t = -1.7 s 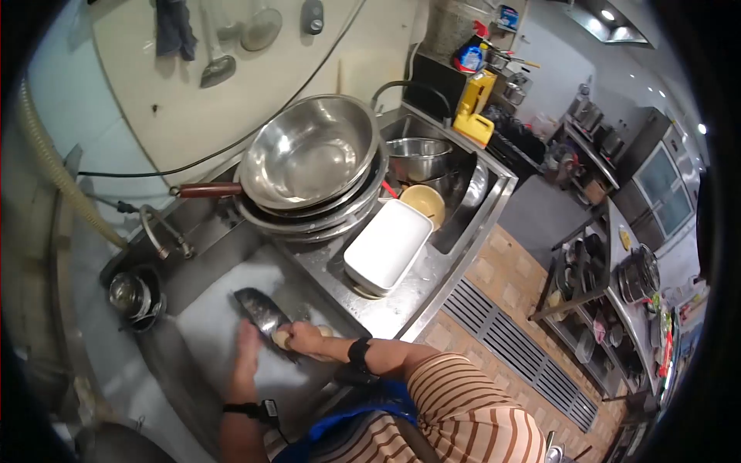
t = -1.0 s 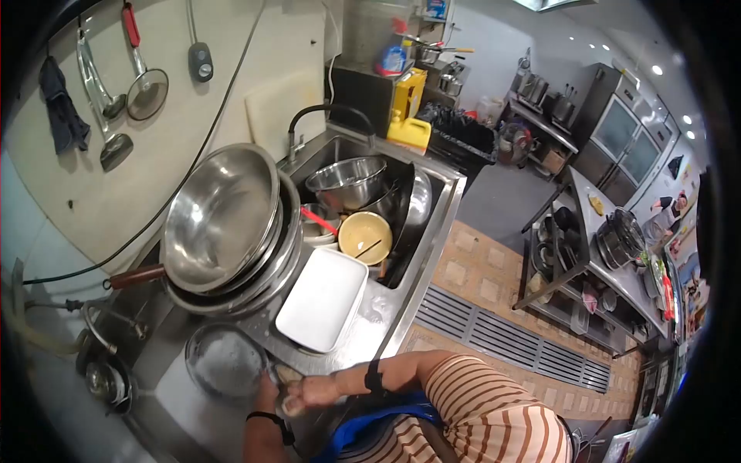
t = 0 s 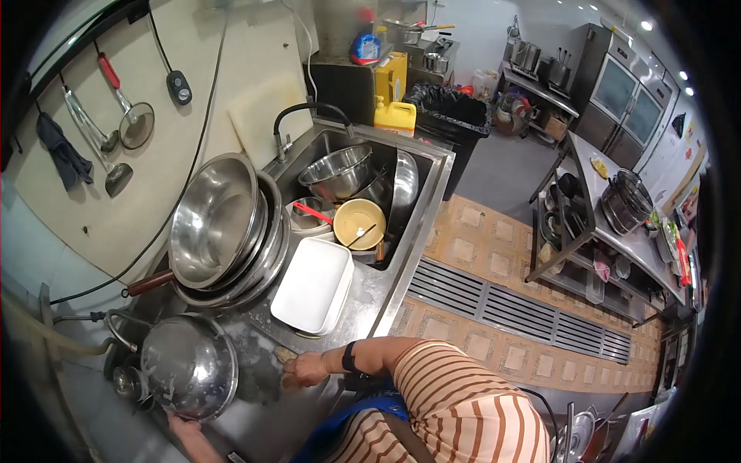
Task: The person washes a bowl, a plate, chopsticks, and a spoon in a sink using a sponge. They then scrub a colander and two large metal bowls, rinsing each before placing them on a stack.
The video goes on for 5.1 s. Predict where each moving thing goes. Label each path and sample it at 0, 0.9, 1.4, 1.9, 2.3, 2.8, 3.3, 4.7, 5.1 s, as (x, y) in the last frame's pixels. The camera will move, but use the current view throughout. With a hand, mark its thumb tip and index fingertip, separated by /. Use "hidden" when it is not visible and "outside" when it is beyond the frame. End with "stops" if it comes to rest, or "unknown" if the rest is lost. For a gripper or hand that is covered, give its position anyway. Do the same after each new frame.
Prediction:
small steel bowl: (190, 367) (306, 181) (359, 221) (362, 174) (343, 147) (333, 159) stops
large deep steel bowl: (214, 221) (214, 221) (214, 221) (214, 221) (214, 221) (214, 221) (213, 221) (229, 391) (232, 363)
beige loofah sponge: (287, 366) (293, 370) (289, 376) (287, 381) (287, 379) (289, 376) (287, 371) (240, 365) (254, 349)
left hand: (160, 402)/(170, 397) (304, 160)/(292, 158) (357, 189)/(359, 194) (382, 180)/(381, 174) (349, 170)/(348, 160) (236, 253)/(228, 245) (211, 228)/(209, 227) (254, 396)/(241, 402) (227, 395)/(209, 389)
right hand: (304, 385)/(287, 384) (304, 386)/(294, 387) (297, 391)/(289, 387) (294, 390)/(286, 389) (293, 391)/(288, 390) (303, 383)/(283, 385) (299, 383)/(282, 383) (233, 360)/(221, 346) (262, 364)/(257, 359)

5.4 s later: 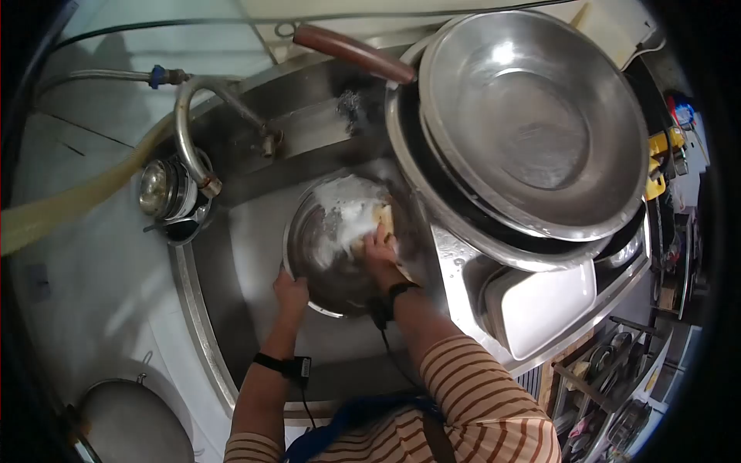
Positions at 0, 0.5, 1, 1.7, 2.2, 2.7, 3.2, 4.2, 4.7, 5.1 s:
large deep steel bowl: (345, 244) (336, 245) (347, 251) (322, 268) (336, 269) (324, 283) (328, 275) (339, 282) (334, 268) (340, 269)
beige loofah sponge: (377, 233) (331, 280) (326, 226) (377, 259) (345, 225) (365, 251) (371, 258) (350, 257) (365, 305) (317, 250)
left hand: (302, 276)/(293, 260) (294, 258)/(279, 242) (293, 264)/(291, 248) (271, 295)/(258, 280) (293, 251)/(287, 238) (270, 285)/(254, 278) (273, 281)/(266, 288) (286, 279)/(284, 261) (278, 281)/(277, 256) (287, 286)/(287, 267)
right hand: (366, 248)/(364, 235) (314, 280)/(318, 266) (308, 227)/(314, 216) (377, 233)/(377, 232) (303, 225)/(306, 215) (369, 234)/(370, 227) (389, 242)/(390, 243) (343, 266)/(350, 248) (333, 312)/(331, 305) (327, 223)/(330, 222)

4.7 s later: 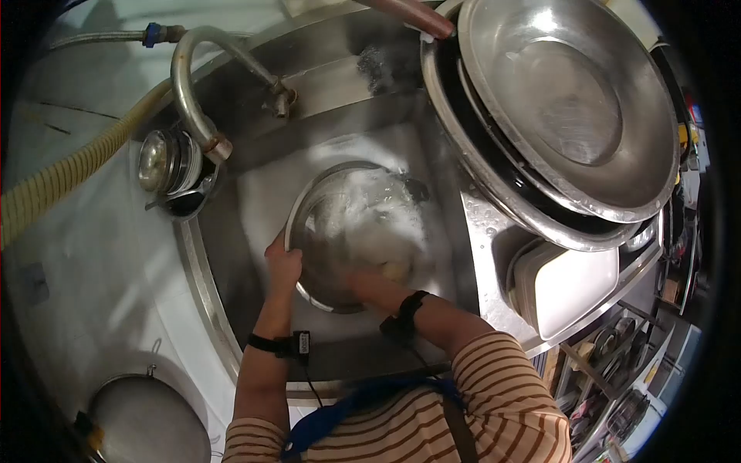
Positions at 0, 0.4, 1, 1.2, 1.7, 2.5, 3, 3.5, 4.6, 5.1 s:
large deep steel bowl: (355, 236) (362, 237) (344, 233) (351, 231) (346, 229) (334, 223) (317, 262) (295, 254) (317, 256) (317, 232)
beige loofah sponge: (384, 274) (335, 215) (380, 213) (393, 254) (413, 200) (415, 256) (401, 250) (362, 211) (411, 267) (367, 296)
left hand: (294, 252)/(293, 224) (304, 257)/(304, 236) (291, 263)/(284, 235) (295, 262)/(290, 232) (294, 267)/(286, 241) (280, 244)/(285, 223) (267, 294)/(256, 279) (237, 281)/(253, 279) (227, 311)/(247, 295) (273, 244)/(290, 239)
right hand: (351, 283)/(349, 275) (345, 188)/(347, 187) (365, 221)/(360, 207) (365, 269)/(360, 254) (382, 208)/(378, 196) (396, 262)/(385, 240) (374, 251)/(348, 235) (314, 206)/(315, 194) (391, 219)/(386, 214) (339, 289)/(335, 270)

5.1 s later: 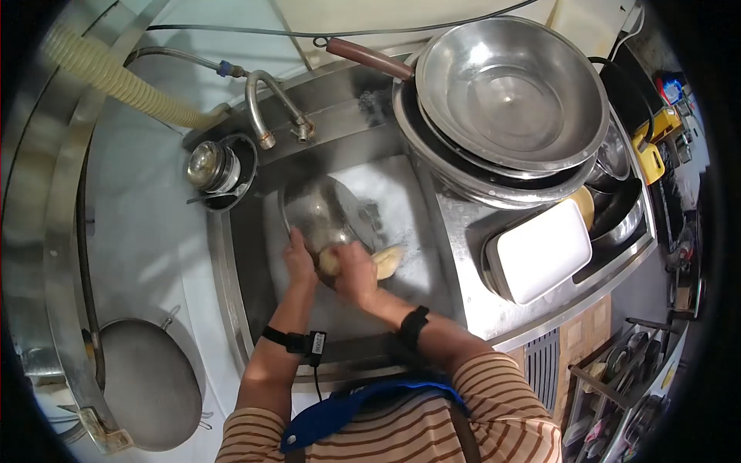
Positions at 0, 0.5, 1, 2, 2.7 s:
large deep steel bowl: (325, 226) (327, 232) (328, 240) (310, 302) (684, 148)
beige loofah sponge: (359, 262) (382, 240) (364, 240) (447, 269) (629, 329)
left hand: (291, 229)/(304, 233) (293, 232)/(305, 242) (300, 208)/(319, 215) (262, 332)/(262, 309) unknown
right hand: (340, 268)/(337, 252) (381, 219)/(393, 207) (324, 258)/(317, 249) (386, 260)/(380, 247) (622, 208)/(631, 210)

